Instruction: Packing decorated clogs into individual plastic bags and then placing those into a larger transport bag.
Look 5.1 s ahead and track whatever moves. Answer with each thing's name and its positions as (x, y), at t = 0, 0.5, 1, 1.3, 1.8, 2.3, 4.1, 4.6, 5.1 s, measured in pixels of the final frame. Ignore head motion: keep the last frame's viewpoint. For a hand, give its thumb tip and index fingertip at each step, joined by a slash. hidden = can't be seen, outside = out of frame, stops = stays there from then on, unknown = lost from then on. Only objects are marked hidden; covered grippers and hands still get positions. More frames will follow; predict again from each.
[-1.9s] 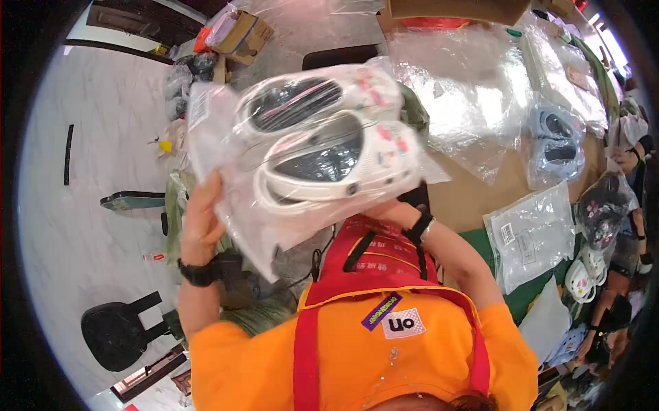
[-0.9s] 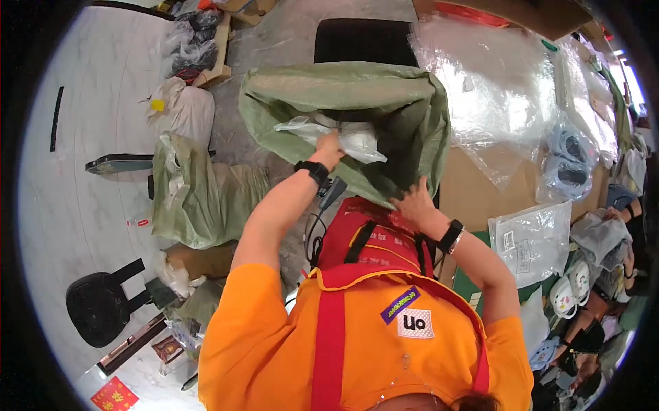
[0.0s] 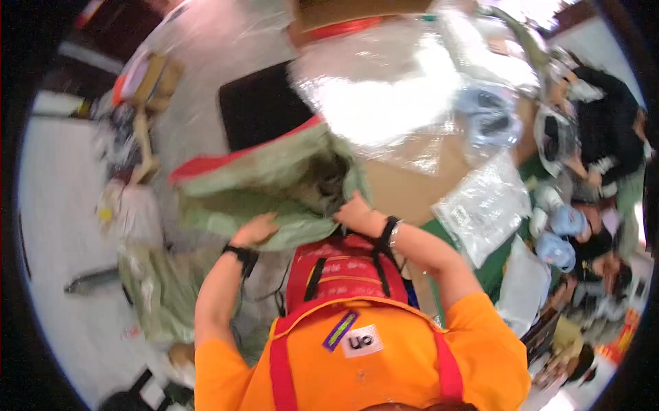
green woven sack: (273, 193) (314, 194) (314, 198) (321, 213) (368, 228) (350, 237) (310, 280) (286, 302) (285, 299)
black padded wooden chair: hidden hidden hidden hidden hidden (386, 351) (364, 329) (363, 319) (355, 323)
left hand: (278, 228)/(274, 216) (274, 184)/(260, 182) (284, 250)/(292, 238) (289, 265)/(295, 261) (305, 250)/(308, 240) (314, 227)/(320, 219) (282, 284)/(281, 277) (268, 306)/(264, 295) (252, 301)/(251, 289)
right hand: (349, 220)/(345, 220) (366, 224)/(364, 224) (381, 231)/(376, 229) (390, 225)/(385, 221) (383, 218)/(382, 214) (369, 242)/(373, 233) (351, 383)/(357, 390) (354, 380)/(354, 380) (331, 377)/(329, 378)

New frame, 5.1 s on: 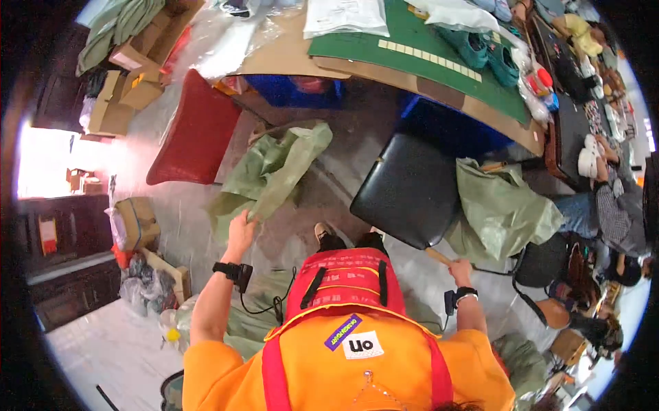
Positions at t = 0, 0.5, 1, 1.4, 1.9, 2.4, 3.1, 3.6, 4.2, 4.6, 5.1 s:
green woven sack: (270, 177) (266, 176) (264, 180) (261, 196) (254, 214) (262, 209) (305, 223) (302, 212) (280, 199) (281, 194) (234, 198)
red-backed chair with black seat: (196, 134) (196, 134) (196, 134) (196, 134) (196, 134) (196, 134) (196, 134) (195, 133) (191, 154) (191, 223) (199, 262)
black padded wooden chair: (409, 190) (405, 188) (403, 191) (401, 190) (392, 186) (397, 187) (389, 175) stops
left hand: (257, 217)/(252, 211) (236, 220)/(234, 217) (247, 232)/(243, 229) (248, 261)/(245, 264) (237, 266)/(239, 264) (223, 279)/(226, 278) (371, 291)/(368, 283) (177, 170)/(162, 152) (135, 199)/(135, 197) (146, 277)/(146, 275) (171, 323)/(171, 321)
right hand: (452, 260)/(453, 265) (443, 259)/(445, 263) (436, 271)/(442, 269) (431, 268)/(435, 268) (415, 256)/(419, 258) (423, 267)/(428, 268) (343, 254)/(337, 237) (351, 246)/(345, 243) (346, 220)/(338, 211) (338, 186)/(331, 181) (267, 204)/(269, 207)

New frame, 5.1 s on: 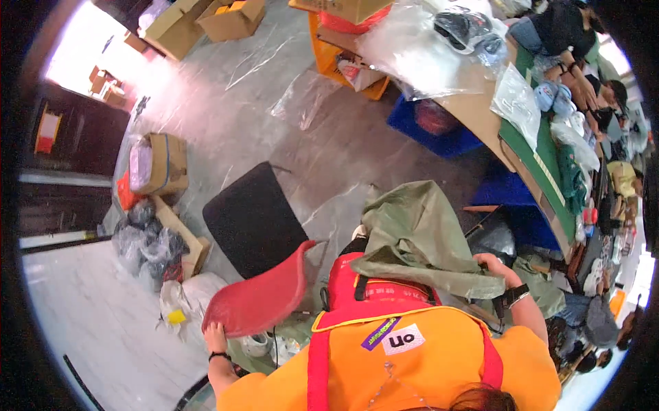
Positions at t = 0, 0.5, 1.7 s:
green woven sack: (417, 238) (422, 253) (427, 245)
red-backed chair with black seat: (259, 257) (260, 202) (260, 202)
black padded wooden chair: (494, 236) (494, 236) (496, 260)
left hand: (219, 330)/(218, 327) (370, 269)/(383, 211) (447, 239)/(446, 230)
right hand: (472, 267)/(469, 268) (447, 245)/(442, 242) (483, 318)/(483, 319)

